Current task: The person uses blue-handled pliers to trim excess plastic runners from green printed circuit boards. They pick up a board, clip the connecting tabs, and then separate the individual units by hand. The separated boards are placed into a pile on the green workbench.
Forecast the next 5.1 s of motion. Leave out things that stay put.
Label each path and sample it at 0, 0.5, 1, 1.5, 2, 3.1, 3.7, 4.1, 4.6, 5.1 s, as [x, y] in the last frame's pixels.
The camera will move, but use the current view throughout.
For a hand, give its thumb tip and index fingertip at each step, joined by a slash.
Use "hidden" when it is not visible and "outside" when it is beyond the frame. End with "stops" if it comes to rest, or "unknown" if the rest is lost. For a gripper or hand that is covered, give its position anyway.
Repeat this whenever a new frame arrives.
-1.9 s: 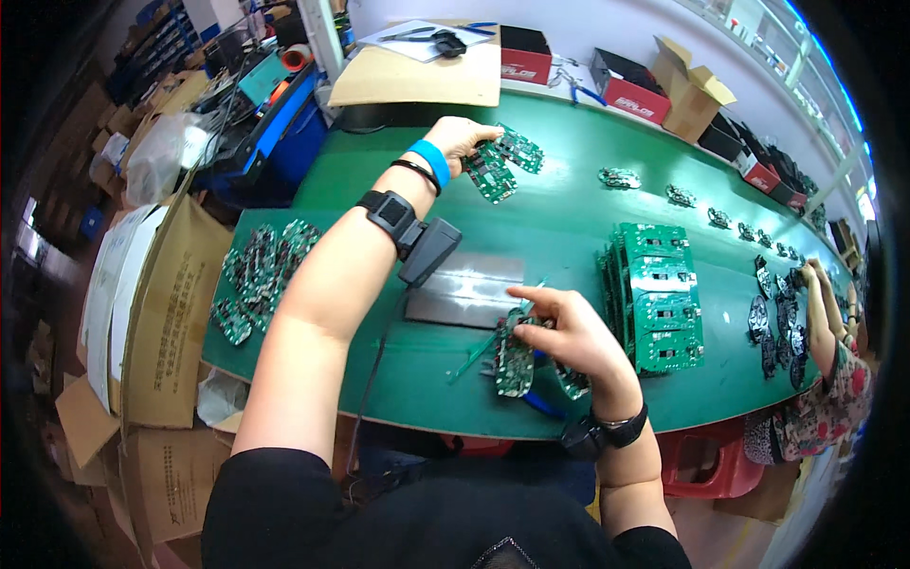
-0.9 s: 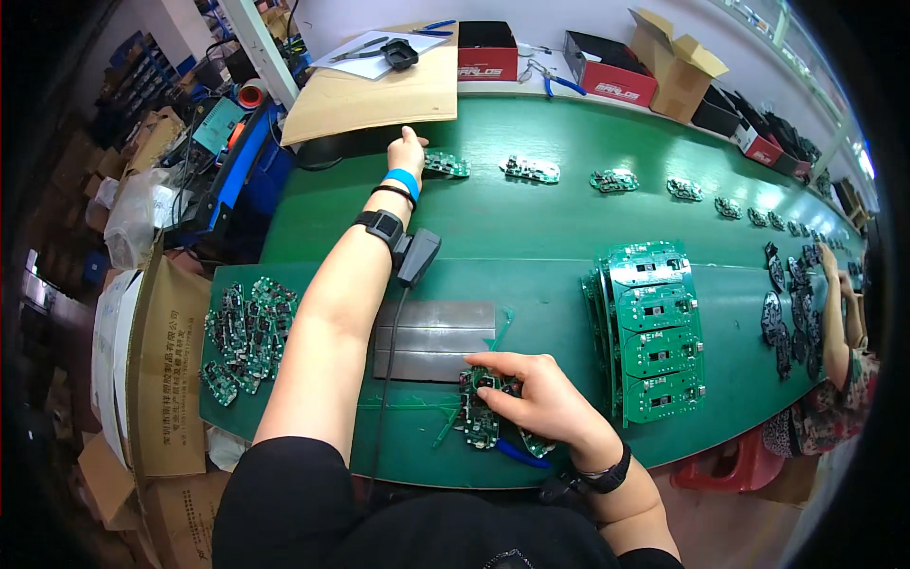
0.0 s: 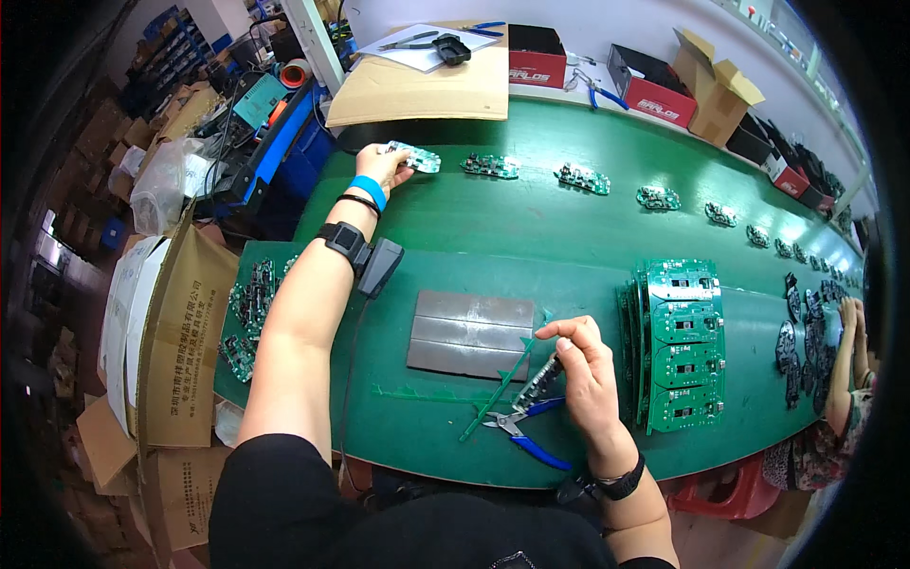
small green circuit board: [414, 156] [419, 193] stops
small green circuit board: [539, 381] [523, 360] [366, 154] [355, 176] [359, 170] [276, 315] stops
green four-board circuit panel: [684, 343] [684, 343] [684, 343] [684, 343] [684, 343] [442, 369] [366, 399] [389, 399] [422, 413] [422, 427]
blue-handled pliers: [523, 428] [523, 428] [523, 428] [523, 428] [523, 428] hidden [524, 411] [528, 409] [517, 399] [479, 392]
left hand: [408, 150]/[404, 150] [548, 276]/[549, 260] [372, 142]/[361, 135] [340, 166]/[338, 168] [338, 152]/[340, 158] [415, 373]/[444, 347] [314, 389]/[366, 365] [331, 381]/[390, 357] [364, 388]/[430, 376] [374, 409]/[423, 386]
right hand: [556, 343]/[542, 334] [555, 340]/[563, 313] [518, 371]/[536, 313] [510, 383]/[528, 314] [514, 390]/[510, 357] [477, 415]/[494, 351] [516, 391]/[517, 361] [539, 452]/[556, 391] [516, 431]/[524, 386] [501, 422]/[490, 377]

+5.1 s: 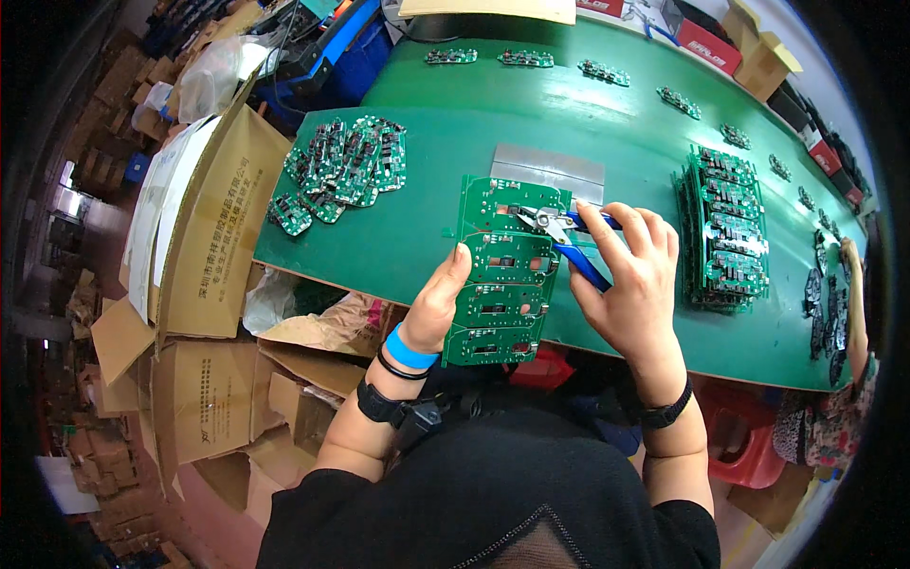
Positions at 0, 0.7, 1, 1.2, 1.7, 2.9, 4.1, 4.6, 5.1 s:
green four-board circuit panel: [505, 270] [512, 273] [511, 273] [509, 273] [504, 274] [496, 260] [468, 272] [472, 251] [479, 243]
blue-handled pliers: [566, 235] [573, 238] [573, 238] [574, 238] [580, 234] [548, 267] [568, 257] [570, 278] [536, 291]
right hand: [588, 267]/[587, 206] [593, 270]/[590, 206] [591, 271]/[588, 206] [591, 271]/[589, 208] [594, 267]/[595, 211] [571, 296]/[569, 233] [580, 286]/[580, 234] [584, 308]/[581, 245] [562, 325]/[548, 261]

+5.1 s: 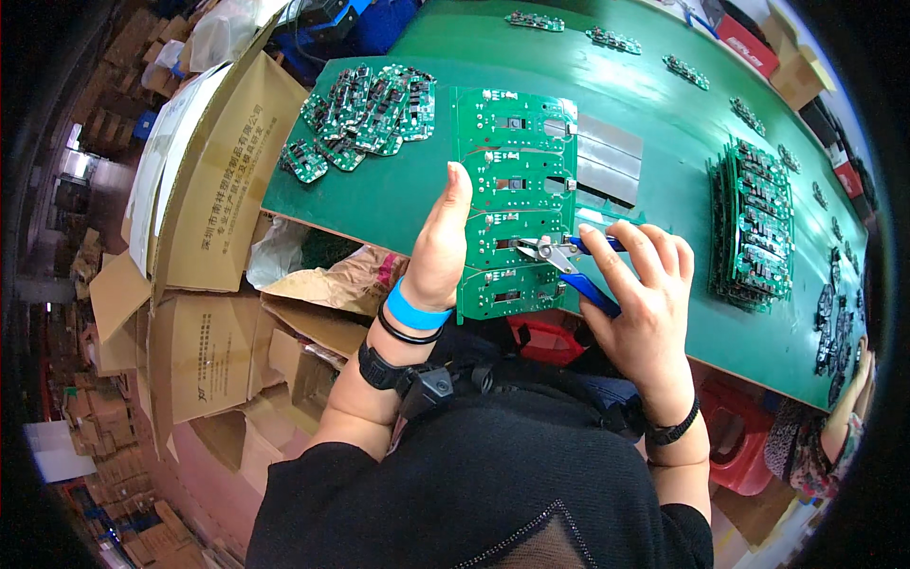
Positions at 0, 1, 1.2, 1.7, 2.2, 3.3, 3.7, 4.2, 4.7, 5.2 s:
green four-board circuit panel: [515, 203] [495, 215] [496, 224] [491, 193] [498, 180] [499, 180] [499, 180] [485, 212] [489, 229] [544, 266]
blue-handled pliers: [569, 262] [617, 233] [607, 229] [612, 256] [560, 282] [559, 280] [560, 280] [613, 231] [602, 241] [631, 269]
left hand: [446, 158]/[521, 154] [422, 164]/[508, 158] [429, 174]/[513, 165] [415, 146]/[507, 137] [426, 130]/[516, 128] [429, 128]/[520, 131] [432, 128]/[520, 131] [417, 158]/[502, 153] [426, 181]/[503, 169] [471, 190]/[558, 205]
right hand: [593, 301]/[589, 230] [633, 272]/[635, 213] [617, 263]/[623, 207] [623, 287]/[628, 222] [587, 317]/[574, 247] [589, 309]/[572, 247] [595, 300]/[570, 248] [625, 267]/[629, 208] [608, 275]/[620, 216] [598, 280]/[609, 234]

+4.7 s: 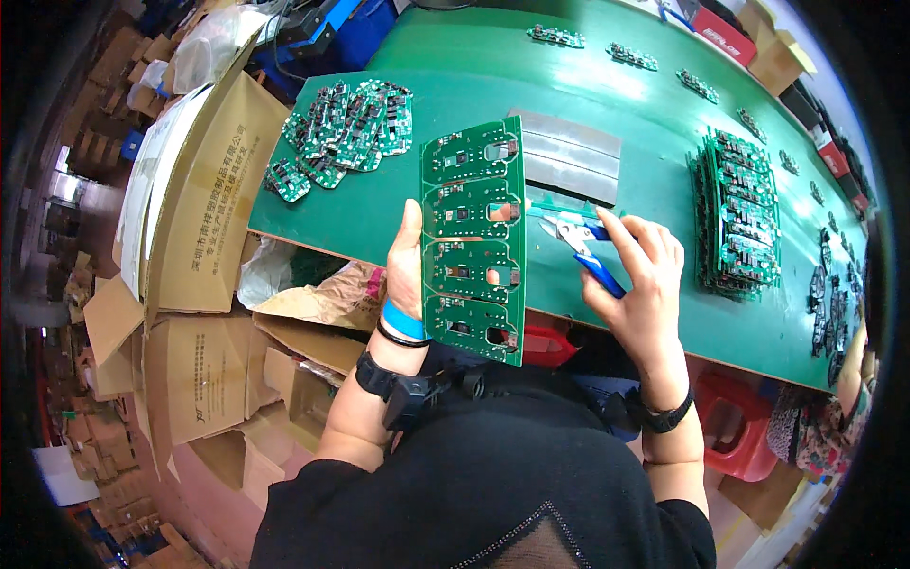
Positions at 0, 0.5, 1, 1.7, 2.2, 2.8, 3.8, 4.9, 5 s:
green four-board circuit panel: [473, 239] [529, 273] [503, 159] [586, 122] [569, 108] [575, 117] [584, 128] [541, 121] [547, 123]
blue-handled pliers: [586, 245] [615, 271] stops
left hand: [410, 196]/[485, 180] [454, 203]/[541, 211] [478, 139]/[500, 123] [583, 120]/[592, 97] [599, 89]/[600, 67] [602, 104]/[603, 84] [605, 122]/[605, 104] [580, 87]/[574, 91] [581, 88]/[576, 92]
right hand: [594, 277]/[603, 218] [584, 283]/[592, 237] [591, 228]/[596, 220] [596, 222]/[590, 214] [599, 210]/[593, 197] [606, 218]/[604, 201] [604, 222]/[603, 202] [629, 234]/[634, 181] [633, 231]/[640, 165]

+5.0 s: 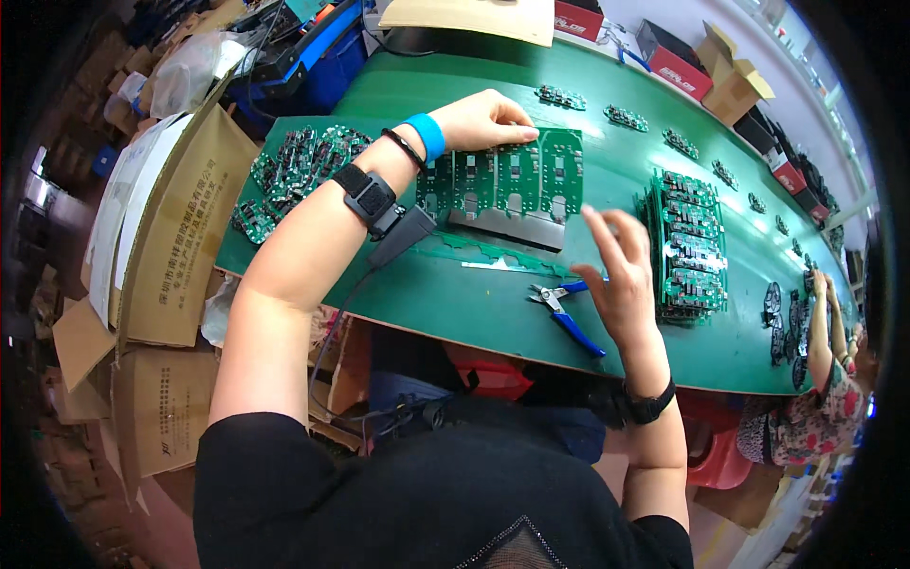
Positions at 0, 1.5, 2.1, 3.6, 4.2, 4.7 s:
small green circuit board: hidden [499, 143] [510, 82] [546, 80] stops
small green circuit board: hidden [462, 144] [497, 104] [483, 63] stops
small green circuit board: hidden [544, 156] [543, 231] [407, 57] [396, 72] [413, 60]
small green circuit board: hidden [571, 183] [581, 268] [605, 226] [601, 236] [598, 244]
thin green runner strip: hidden [509, 190] [509, 190] [511, 182] [514, 189] [506, 246]
left hand: [534, 140]/[529, 143] [503, 115]/[491, 124] [503, 70]/[490, 72] [395, 50]/[393, 47] [385, 73]/[365, 65] [517, 117]/[514, 115]
right hand: [580, 272]/[586, 211] [559, 143]/[564, 139] [557, 233]/[555, 223] [585, 221]/[584, 202] [577, 230]/[580, 221] [578, 226]/[588, 215]

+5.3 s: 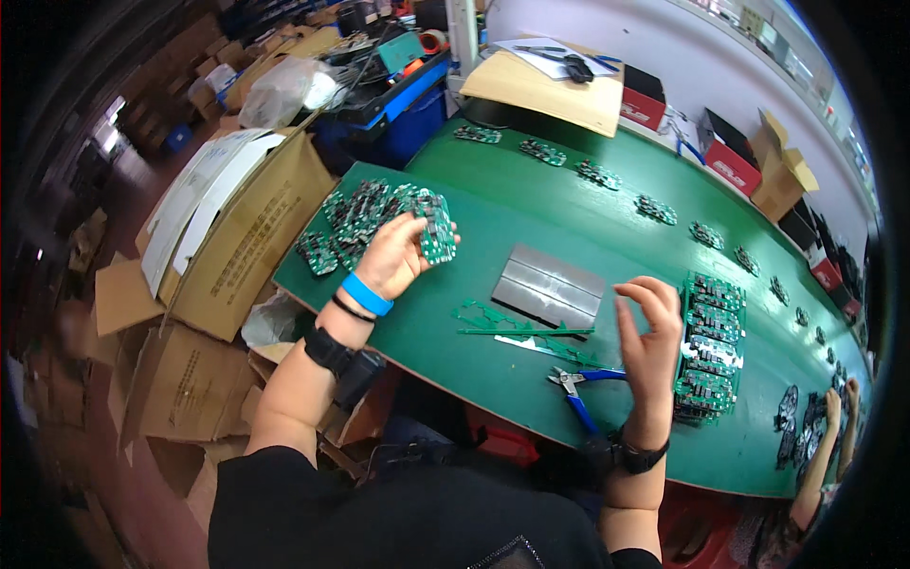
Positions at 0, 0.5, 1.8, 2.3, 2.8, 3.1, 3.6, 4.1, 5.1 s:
blue-handled pliers: [577, 387] [577, 387] [577, 387] [585, 396] [603, 351] [560, 328] [549, 326] stops
green four-board circuit panel: [710, 346] [712, 331] [524, 329] [472, 315] [480, 332] [487, 343] stops
small green circuit board: [435, 230] [367, 201] hidden hidden hidden hidden hidden hidden hidden
left hand: [424, 221]/[442, 213] [361, 197]/[368, 191] [480, 288]/[527, 288] [431, 280]/[480, 280] [441, 292]/[499, 301] [450, 301]/[505, 313] [459, 313]/[503, 306] [460, 316]/[500, 307] [446, 310]/[501, 316]
right hand: [623, 302]/[626, 291] [691, 361]/[736, 321] [578, 389]/[573, 333] [584, 425]/[607, 387] [596, 388]/[581, 336] [574, 358]/[575, 303] [562, 354]/[566, 300] [561, 357]/[568, 303] [557, 355]/[564, 308]

